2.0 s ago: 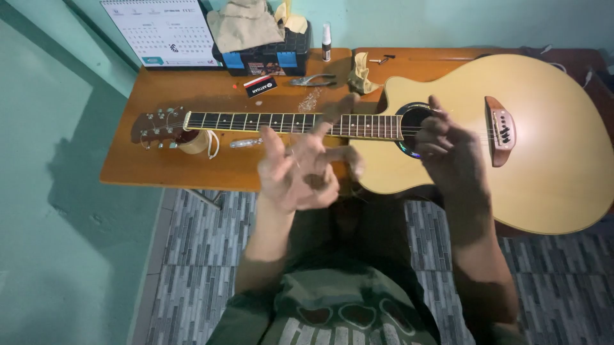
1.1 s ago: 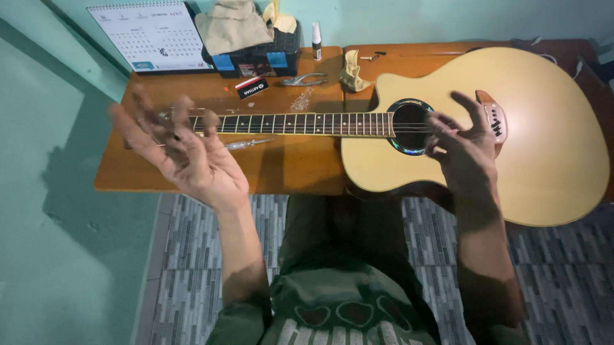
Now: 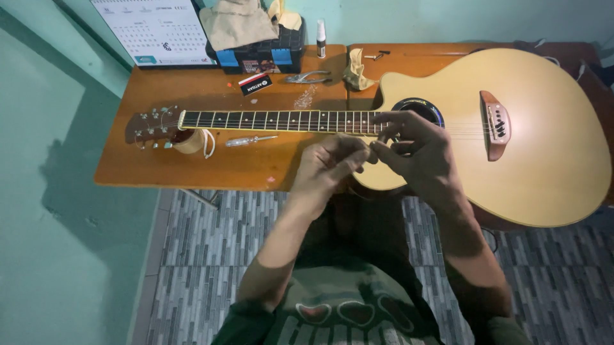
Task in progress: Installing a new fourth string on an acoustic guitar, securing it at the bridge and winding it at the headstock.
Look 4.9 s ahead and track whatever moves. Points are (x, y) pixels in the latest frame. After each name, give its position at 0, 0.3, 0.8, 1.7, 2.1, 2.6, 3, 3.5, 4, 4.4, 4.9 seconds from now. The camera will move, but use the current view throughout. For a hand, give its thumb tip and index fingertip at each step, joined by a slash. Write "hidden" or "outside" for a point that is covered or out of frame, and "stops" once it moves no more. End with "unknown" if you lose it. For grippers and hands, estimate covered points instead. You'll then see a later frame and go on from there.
thin metal guitar string: (370, 153) (370, 152) (362, 161) (348, 168) (346, 159) (341, 156) (279, 153) (349, 117) (314, 124) (310, 153) (312, 144)
left hand: (365, 153)/(366, 146) (351, 144)/(354, 138) (234, 99)/(236, 90) (327, 157)/(310, 100) (325, 154)/(340, 144) (190, 102)/(204, 106) (205, 104)/(217, 109) (194, 104)/(208, 111) (174, 105)/(184, 132) (275, 184)/(285, 185) (310, 136)/(308, 117)
right hand: (370, 143)/(372, 115) (391, 140)/(386, 150) (401, 148)/(390, 152) (362, 151)/(353, 150) (362, 152)/(355, 155) (379, 156)/(373, 162) (385, 140)/(372, 156) (397, 128)/(379, 146) (467, 121)/(454, 124) (425, 116)/(395, 115) (317, 156)/(319, 150)

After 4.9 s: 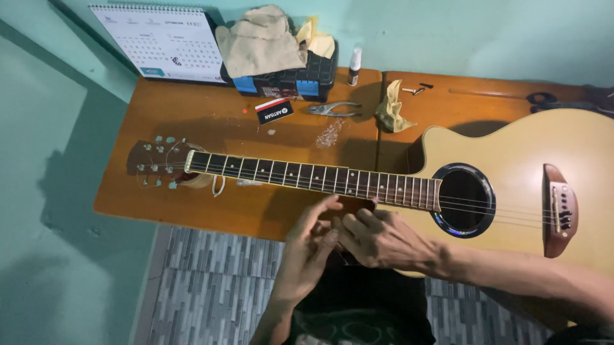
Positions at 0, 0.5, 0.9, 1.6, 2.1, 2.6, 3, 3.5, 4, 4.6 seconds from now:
thin metal guitar string: (338, 228) (364, 227) (378, 219) (391, 194) (393, 194) (393, 193) (397, 190) (389, 182) (385, 190) (383, 192)
left hand: (338, 231)/(336, 196) (338, 220)/(348, 228) (387, 225)/(396, 222) (385, 211)/(389, 184) (391, 185)/(399, 187) (394, 190)/(397, 189) (396, 187)/(398, 187) (390, 185)/(393, 180) (389, 190)/(392, 185) (389, 191)/(387, 189)
right hand: (340, 236)/(344, 228) (465, 215)/(476, 221) (405, 218)/(407, 220) (408, 199)/(402, 192) (396, 195)/(400, 168) (400, 190)/(391, 189) (404, 182)/(399, 182) (400, 174)/(396, 179) (394, 185)/(400, 191) (403, 144)/(405, 142)

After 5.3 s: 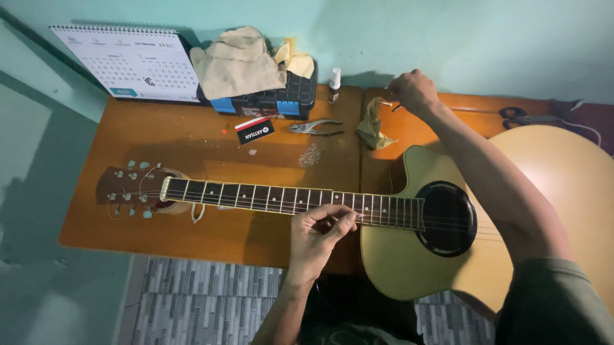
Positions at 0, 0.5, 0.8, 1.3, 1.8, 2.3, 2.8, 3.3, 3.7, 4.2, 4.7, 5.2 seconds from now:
thin metal guitar string: (357, 218) (360, 217) (465, 233) (509, 218) (499, 217) (502, 220) (506, 221) (500, 219) stops
black bridge pin: (396, 107) (401, 108) (498, 133) outside outside outside (590, 232) (584, 232) (583, 233) (577, 231) (572, 227) (548, 219)
left hand: (359, 217)/(360, 215) (364, 214)/(364, 214) (470, 234)/(472, 234) (535, 211)/(535, 211) (522, 210)/(506, 214) (513, 207)/(509, 214) (524, 215)/(532, 218) (519, 214)/(520, 220) (523, 218)/(522, 218) (507, 211)/(507, 221) (522, 217)/(517, 221) (519, 214)/(514, 217)
right hand: (387, 98)/(390, 94) (399, 110)/(403, 100) (475, 127)/(476, 126) (599, 229)/(601, 223) (583, 225)/(586, 218) (574, 228)/(577, 221) (549, 221)/(547, 213) (545, 219)/(545, 215) (554, 221)/(555, 217) (549, 224)/(549, 214) (547, 221)/(545, 214) (534, 219)/(532, 212)

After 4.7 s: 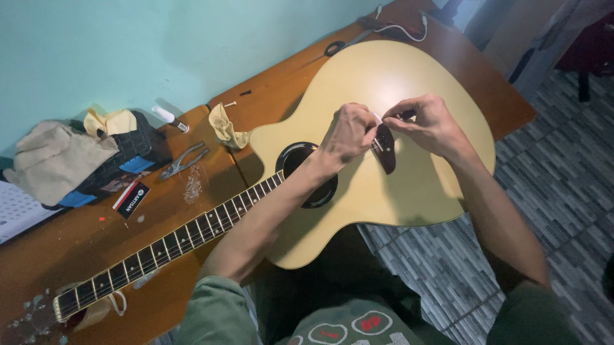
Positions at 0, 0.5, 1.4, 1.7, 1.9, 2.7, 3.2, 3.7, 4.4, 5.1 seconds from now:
black bridge pin: (382, 123) (376, 124) (375, 118) (377, 121) (376, 120) (364, 93) (272, 96) (262, 101) stops
black bridge pin: (245, 93) (245, 93) (245, 93) (245, 93) (245, 93) (245, 93) (245, 93) (249, 77) (386, 122) (378, 125)
left hand: (374, 130)/(374, 136) (367, 130)/(366, 134) (360, 126)/(366, 133) (356, 132)/(366, 138) (358, 133)/(367, 139) (368, 124)/(365, 129) (373, 137)/(375, 134) (380, 138)/(377, 130) (363, 132)/(368, 130) (364, 129)/(369, 127)
right hand: (384, 124)/(382, 119) (382, 126)/(379, 121) (382, 126)/(379, 120) (389, 132)/(390, 129) (390, 129)/(391, 133) (378, 90)/(367, 95) (279, 94)/(276, 88) (255, 80)/(253, 77) (388, 128)/(384, 104) (390, 127)/(384, 120)

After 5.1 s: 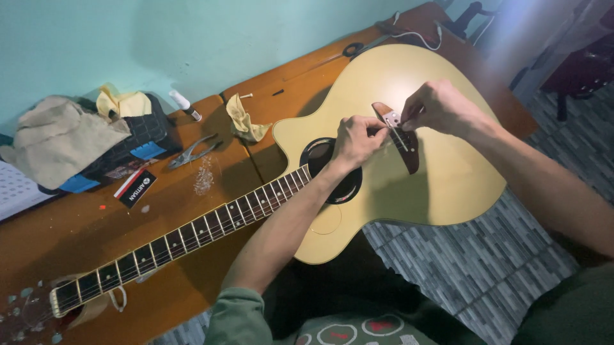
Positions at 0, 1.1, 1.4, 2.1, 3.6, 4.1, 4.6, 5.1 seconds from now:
thin metal guitar string: (379, 135) (371, 137) (369, 112) (342, 132) outside outside outside outside
black bridge pin: (400, 125) (394, 118) (390, 116) hidden hidden hidden hidden hidden
left hand: (385, 128)/(389, 126) (363, 139)/(374, 143) (375, 113)/(373, 127) (332, 110)/(344, 120) outside outside outside outside
right hand: (408, 128)/(403, 120) (401, 127)/(399, 115) (400, 129)/(396, 113) (380, 112)/(384, 109) outside outside outside outside

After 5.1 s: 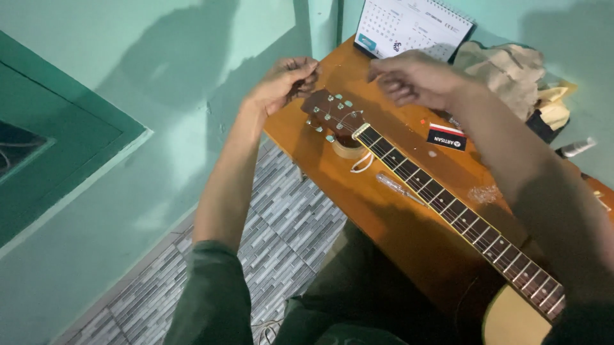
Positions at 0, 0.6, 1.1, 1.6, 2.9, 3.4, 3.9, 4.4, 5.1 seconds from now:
thin metal guitar string: (343, 67) (334, 83) (339, 109) (337, 110) (333, 112) (332, 112) (330, 110) (337, 111) (327, 86)
left hand: (316, 68)/(316, 78) (323, 82)/(325, 89) (327, 128)/(332, 134) (343, 132)/(346, 132) (333, 145)/(335, 145) (332, 144)/(335, 145) (333, 143)/(335, 144) (336, 137)/(341, 137) (332, 88)/(337, 87)
right hand: (372, 67)/(369, 86) (341, 86)/(338, 85) (341, 97)/(342, 97) (336, 100)/(341, 100) (330, 98)/(335, 99) (327, 100)/(333, 100) (328, 101)/(333, 98) (333, 98)/(338, 92) (323, 76)/(323, 82)

